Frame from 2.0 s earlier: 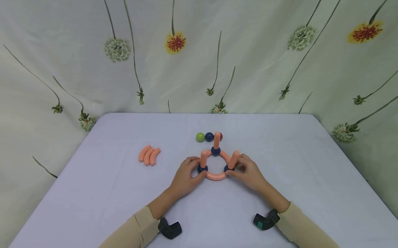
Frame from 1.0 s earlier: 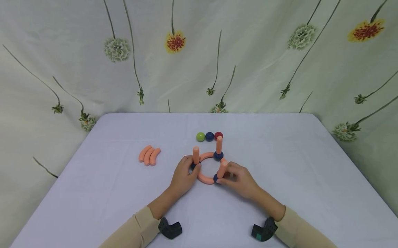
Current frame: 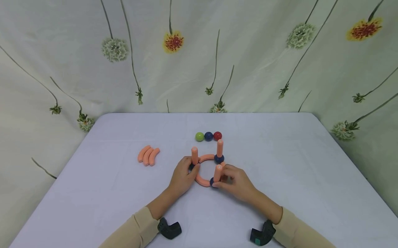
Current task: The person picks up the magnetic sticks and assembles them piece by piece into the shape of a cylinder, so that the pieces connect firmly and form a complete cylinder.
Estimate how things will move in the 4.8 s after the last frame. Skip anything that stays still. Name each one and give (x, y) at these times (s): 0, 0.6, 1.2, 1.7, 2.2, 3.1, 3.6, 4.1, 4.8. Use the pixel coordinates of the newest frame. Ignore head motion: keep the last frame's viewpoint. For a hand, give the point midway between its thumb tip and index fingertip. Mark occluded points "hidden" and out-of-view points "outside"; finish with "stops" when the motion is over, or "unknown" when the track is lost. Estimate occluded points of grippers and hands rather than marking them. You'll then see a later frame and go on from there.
red magnetic ball: (218, 136) (218, 136) (218, 136) (218, 136) (217, 136) (222, 133) (223, 126) (222, 127) (223, 143)
right hand: (207, 183) (208, 183) (218, 164) (217, 139) (211, 133) (213, 132) (214, 127) (215, 128) (215, 144)

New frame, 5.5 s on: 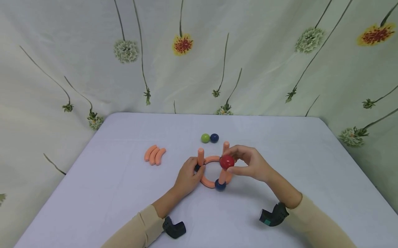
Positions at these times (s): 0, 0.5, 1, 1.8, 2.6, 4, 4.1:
red magnetic ball: (227, 162) (227, 164) (228, 167) (227, 168) (227, 169) (221, 170) (221, 170)
left hand: (197, 163) (197, 163) (197, 163) (197, 163) (197, 163) (210, 184) (212, 184)
right hand: (218, 162) (216, 165) (214, 172) (224, 160) (215, 159) stops

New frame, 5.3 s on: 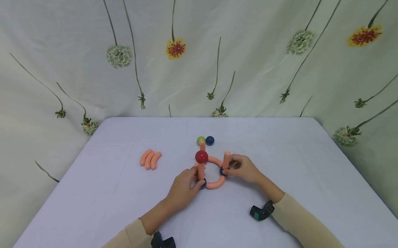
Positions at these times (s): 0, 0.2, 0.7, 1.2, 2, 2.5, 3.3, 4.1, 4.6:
peach magnetic ring frame with upright sticks and blue joints: (210, 171) (209, 168) (204, 167) stops
red magnetic ball: (201, 157) (198, 151) (191, 147) stops
left hand: (195, 177) (192, 171) (186, 165) stops
right hand: (215, 168) (214, 171) (208, 173) (208, 172) (207, 140) (203, 139) (202, 140) (207, 138) (209, 141)

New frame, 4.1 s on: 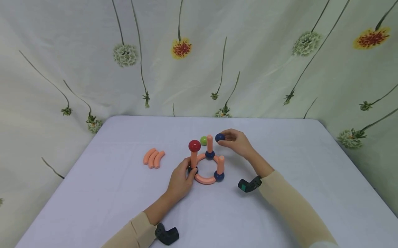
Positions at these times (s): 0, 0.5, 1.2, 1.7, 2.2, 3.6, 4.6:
blue magnetic ball: (220, 138) (222, 141) (223, 147) (223, 151) stops
right hand: (211, 138) (213, 141) (215, 148) (214, 151) (214, 153) (217, 150) (200, 152)

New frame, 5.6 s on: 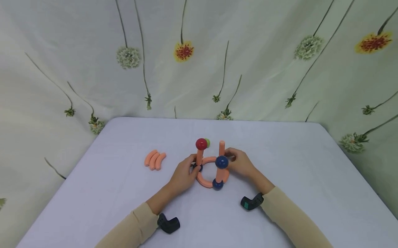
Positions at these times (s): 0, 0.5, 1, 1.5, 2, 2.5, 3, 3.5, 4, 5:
red magnetic ball: (201, 144) (207, 140) (209, 139) stops
blue magnetic ball: (222, 162) (215, 162) (210, 162) stops
left hand: (193, 161) (197, 156) (199, 155) (199, 155) (201, 154) stops
right hand: (213, 158) (218, 163) (219, 167) (218, 168) (217, 170) (198, 181) stops

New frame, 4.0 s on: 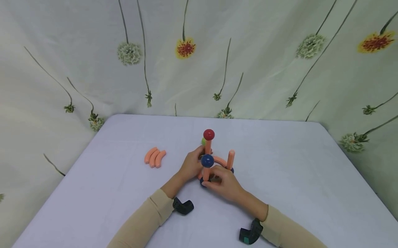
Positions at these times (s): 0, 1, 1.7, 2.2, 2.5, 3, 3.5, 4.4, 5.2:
curved peach magnetic stick: (159, 158) (159, 158) (159, 158) (161, 156) (161, 155) (166, 159) (175, 155) (194, 140) (196, 139)
left hand: (204, 153) (203, 154) (187, 155) (161, 153) (154, 152) (159, 157) (169, 153) (190, 136) (192, 136)

